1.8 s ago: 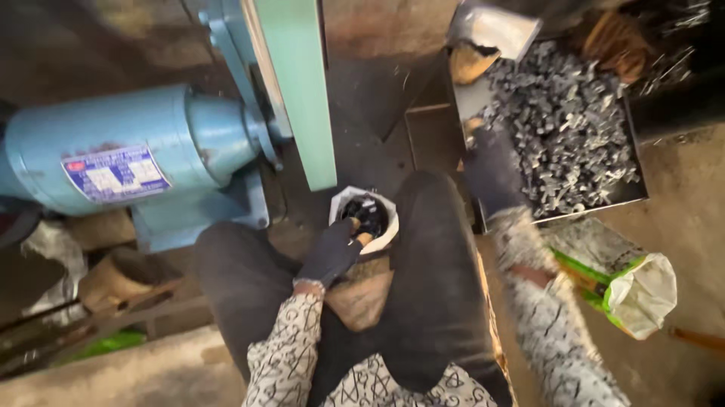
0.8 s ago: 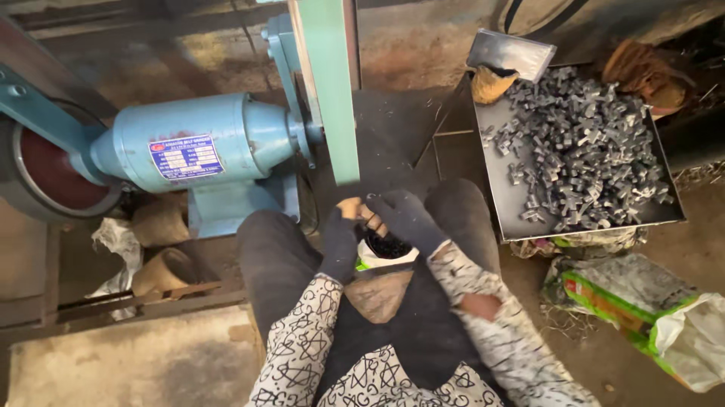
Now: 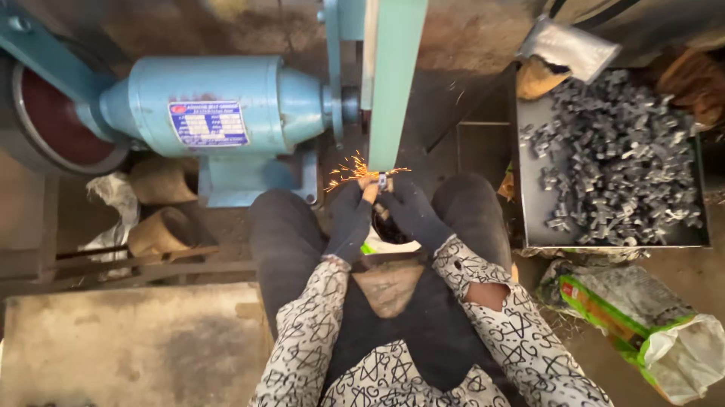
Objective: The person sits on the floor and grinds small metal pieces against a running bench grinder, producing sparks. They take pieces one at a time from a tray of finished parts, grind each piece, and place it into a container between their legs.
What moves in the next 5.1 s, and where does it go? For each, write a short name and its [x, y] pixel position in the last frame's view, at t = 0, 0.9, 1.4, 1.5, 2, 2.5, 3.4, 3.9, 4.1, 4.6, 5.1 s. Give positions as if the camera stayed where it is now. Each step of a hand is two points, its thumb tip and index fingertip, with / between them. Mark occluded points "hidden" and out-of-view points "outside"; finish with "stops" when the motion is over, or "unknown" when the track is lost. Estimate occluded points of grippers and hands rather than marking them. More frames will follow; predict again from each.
small metal piece: [382, 181] [390, 179] [387, 191] [386, 191] [388, 183] [393, 192] [394, 178] hidden hidden hidden hidden
small metal piece: hidden hidden hidden hidden hidden hidden hidden hidden [497, 154] [379, 204] [384, 183]
left hand: [372, 185]/[372, 176] [384, 190]/[381, 199] [389, 195]/[391, 182] [381, 198]/[385, 187] [377, 186]/[379, 185] [382, 183]/[390, 190] [384, 184]/[383, 185] [413, 235]/[403, 231] [401, 196]/[409, 198] [370, 196]/[376, 188] [372, 187]/[377, 182]
right hand: [382, 194]/[379, 201] [394, 188]/[390, 193] [398, 204]/[401, 194] [391, 207]/[380, 199] [393, 190]/[391, 193] [405, 198]/[404, 184] [403, 173]/[399, 172] [532, 146]/[541, 140] [496, 154]/[501, 145] [372, 219]/[367, 220] [380, 197]/[379, 203]

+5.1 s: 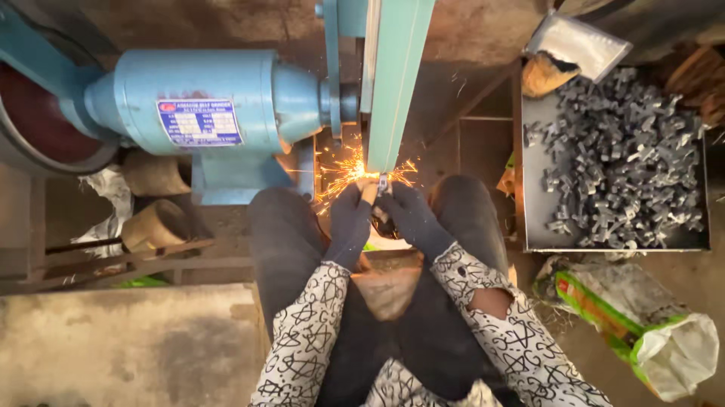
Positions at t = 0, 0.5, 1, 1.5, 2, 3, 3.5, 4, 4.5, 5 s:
left hand: [371, 186]/[375, 181] [376, 190]/[380, 188] [382, 195]/[384, 186] [373, 185]/[382, 184] [382, 185]/[386, 184] [376, 192]/[382, 187] [390, 186]/[389, 180] [376, 192]/[374, 181] [381, 182]/[387, 181] [412, 237]/[402, 235]
right hand: [379, 197]/[378, 202] [391, 194]/[387, 190] [398, 193]/[395, 184] [392, 188]/[388, 187] [402, 191]/[403, 186] [397, 199]/[393, 192] [406, 192]/[404, 183] [394, 192]/[389, 195] [402, 176]/[398, 174] [532, 130]/[541, 115]

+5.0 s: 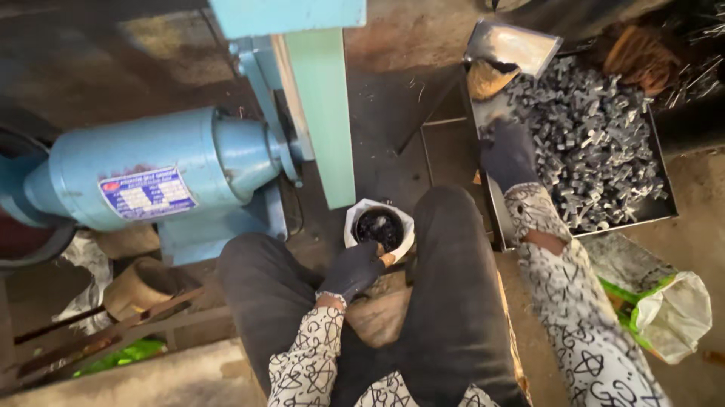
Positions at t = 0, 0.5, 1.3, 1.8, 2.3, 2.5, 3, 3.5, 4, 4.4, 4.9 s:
small metal piece: hidden hidden [346, 215] [348, 214] [358, 206] [358, 210] [350, 210] [369, 207] [358, 216] [364, 204] hidden
left hand: [390, 256]/[380, 254] [384, 240]/[380, 239] [335, 221]/[339, 211] [340, 221]/[345, 212] [348, 218]/[347, 220] [351, 221]/[349, 211] [342, 213]/[348, 210] [358, 212]/[358, 211] [347, 222]/[345, 212] [353, 218]/[356, 212] [379, 271]/[367, 260]
right hand: [484, 131]/[489, 115] [468, 162]/[487, 137] [346, 228]/[341, 232] [350, 228]/[350, 229] [359, 216]/[356, 214] [365, 218]/[363, 209] [359, 215]/[353, 217] [380, 215]/[372, 210] [360, 218]/[356, 222] [371, 205]/[366, 202] [498, 180]/[513, 175]

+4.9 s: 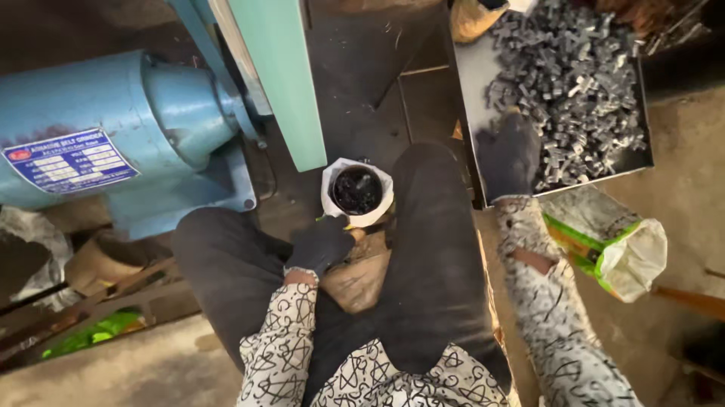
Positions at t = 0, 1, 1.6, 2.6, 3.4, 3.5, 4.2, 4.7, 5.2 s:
small metal piece: hidden [321, 193] [325, 172] [326, 172] [339, 170] [337, 177] [320, 167] [334, 167] [328, 185]
left hand: [357, 234]/[344, 223] [308, 185]/[318, 179] [314, 183]/[322, 174] [322, 180]/[333, 174] [331, 178]/[333, 168] [331, 190]/[329, 172] [308, 173]/[315, 173] [326, 174]/[329, 167] [315, 185]/[317, 177]
right hand: [479, 133]/[496, 127] [316, 210]/[318, 220] [330, 188]/[325, 176] [335, 180]/[328, 184] [356, 178]/[351, 166] [350, 184]/[350, 172] [329, 177]/[322, 169] [346, 179]/[340, 170] [335, 186]/[331, 188]

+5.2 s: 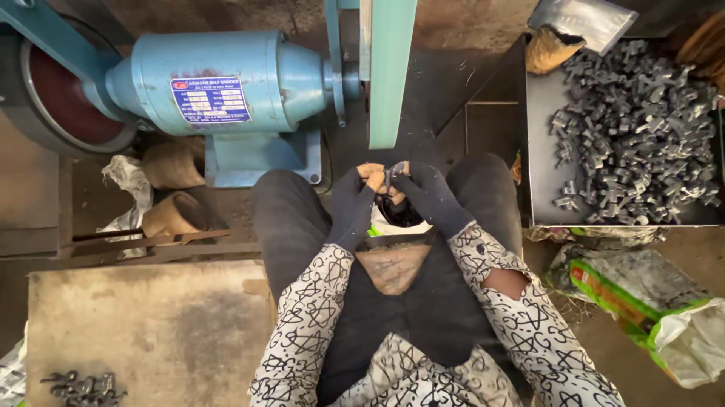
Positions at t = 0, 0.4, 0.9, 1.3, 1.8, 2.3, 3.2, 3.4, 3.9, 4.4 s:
small metal piece: [390, 175] [392, 161] [413, 163] hidden hidden hidden hidden hidden hidden hidden
small metal piece: hidden hidden hidden hidden [370, 186] [387, 161] [396, 159] [396, 162] [385, 167] [401, 165]
left hand: [378, 174]/[380, 169] [382, 164]/[388, 167] [397, 182]/[402, 173] [419, 211]/[410, 196] [361, 173]/[371, 167] [376, 168]/[382, 164] [386, 169]/[384, 178] [382, 173]/[379, 170] [382, 170]/[386, 162] [389, 167]/[391, 171]
right hand: [396, 176]/[392, 178] [398, 160]/[395, 163] [432, 169]/[430, 156] [538, 163]/[548, 151] [377, 197]/[385, 198] [386, 180]/[383, 181] [398, 173]/[393, 171] [397, 172]/[391, 170] [390, 179]/[383, 180] [408, 173]/[408, 173]

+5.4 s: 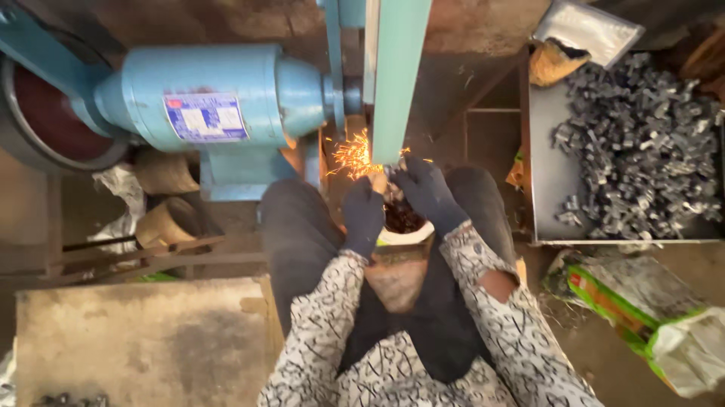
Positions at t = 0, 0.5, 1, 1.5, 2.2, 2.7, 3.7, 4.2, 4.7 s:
small metal piece: [570, 211] [570, 211] [468, 203] [374, 195] [390, 177] [392, 179] [389, 177] [407, 177] [397, 192]
left hand: [384, 178]/[383, 180] [389, 182]/[392, 184] [419, 222]/[410, 217] [367, 180]/[373, 175] [378, 181]/[384, 178] [385, 182]/[386, 176] [383, 182]/[388, 174] [395, 179]/[395, 177] [385, 190]/[387, 181]
right hand: [395, 173]/[400, 175] [410, 170]/[405, 169] [552, 116]/[567, 112] [393, 201]/[390, 204] [388, 192]/[387, 193] [397, 190]/[394, 191] [396, 186]/[389, 184] [415, 183]/[409, 179] [404, 200]/[404, 185]

